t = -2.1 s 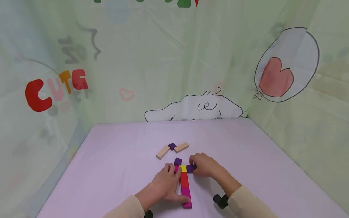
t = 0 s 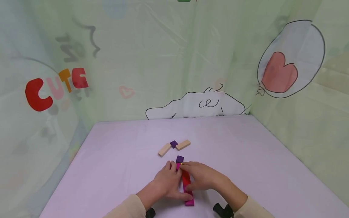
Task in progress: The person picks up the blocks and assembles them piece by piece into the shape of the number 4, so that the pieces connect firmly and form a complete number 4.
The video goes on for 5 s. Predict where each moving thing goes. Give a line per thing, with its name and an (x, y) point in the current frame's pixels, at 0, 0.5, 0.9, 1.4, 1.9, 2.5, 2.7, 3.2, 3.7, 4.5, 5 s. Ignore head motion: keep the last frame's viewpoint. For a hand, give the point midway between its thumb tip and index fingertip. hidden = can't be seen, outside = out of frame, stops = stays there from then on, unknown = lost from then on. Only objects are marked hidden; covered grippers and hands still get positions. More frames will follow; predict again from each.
long plain wooden block: (183, 145) (183, 145) (183, 145) (183, 145) (182, 146) (188, 146) (187, 148) (184, 149) (183, 150) stops
right hand: (190, 178) (189, 179) (189, 169) (193, 144) (191, 146) (196, 148) (195, 148) (191, 145) (190, 148) stops

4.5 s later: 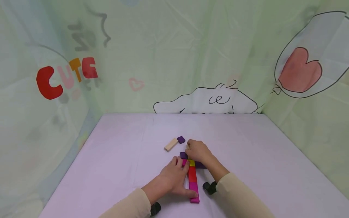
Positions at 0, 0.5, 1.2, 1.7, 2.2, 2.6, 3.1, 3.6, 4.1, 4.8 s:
left hand: (201, 178) (200, 178) (201, 178) (202, 178) (201, 178) (201, 178) (202, 179) (195, 177) (192, 156) (191, 156)
right hand: (196, 147) (196, 147) (197, 166) (196, 174) (196, 175) (195, 175) (196, 176) (196, 178) stops

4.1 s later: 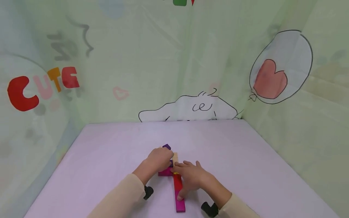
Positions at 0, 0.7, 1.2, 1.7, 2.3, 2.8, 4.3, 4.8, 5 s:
small purple square block: (171, 163) (171, 164) (169, 163) (163, 157) (154, 164) (154, 170) (156, 171) stops
left hand: (177, 162) (177, 163) (175, 163) (169, 157) (161, 163) (161, 168) (163, 170) stops

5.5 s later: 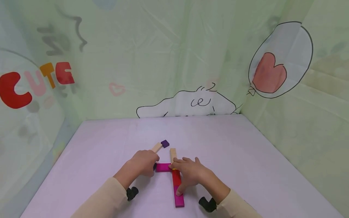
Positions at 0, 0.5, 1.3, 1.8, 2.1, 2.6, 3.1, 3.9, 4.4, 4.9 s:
left hand: (162, 167) (159, 152) (162, 151) (162, 150) (164, 151) (166, 155) (166, 156) (165, 157) (166, 157) (168, 151)

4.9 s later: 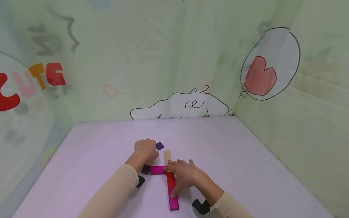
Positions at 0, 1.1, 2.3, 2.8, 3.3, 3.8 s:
left hand: (163, 153) (170, 145) (165, 147) (164, 147) (166, 141) (153, 142)

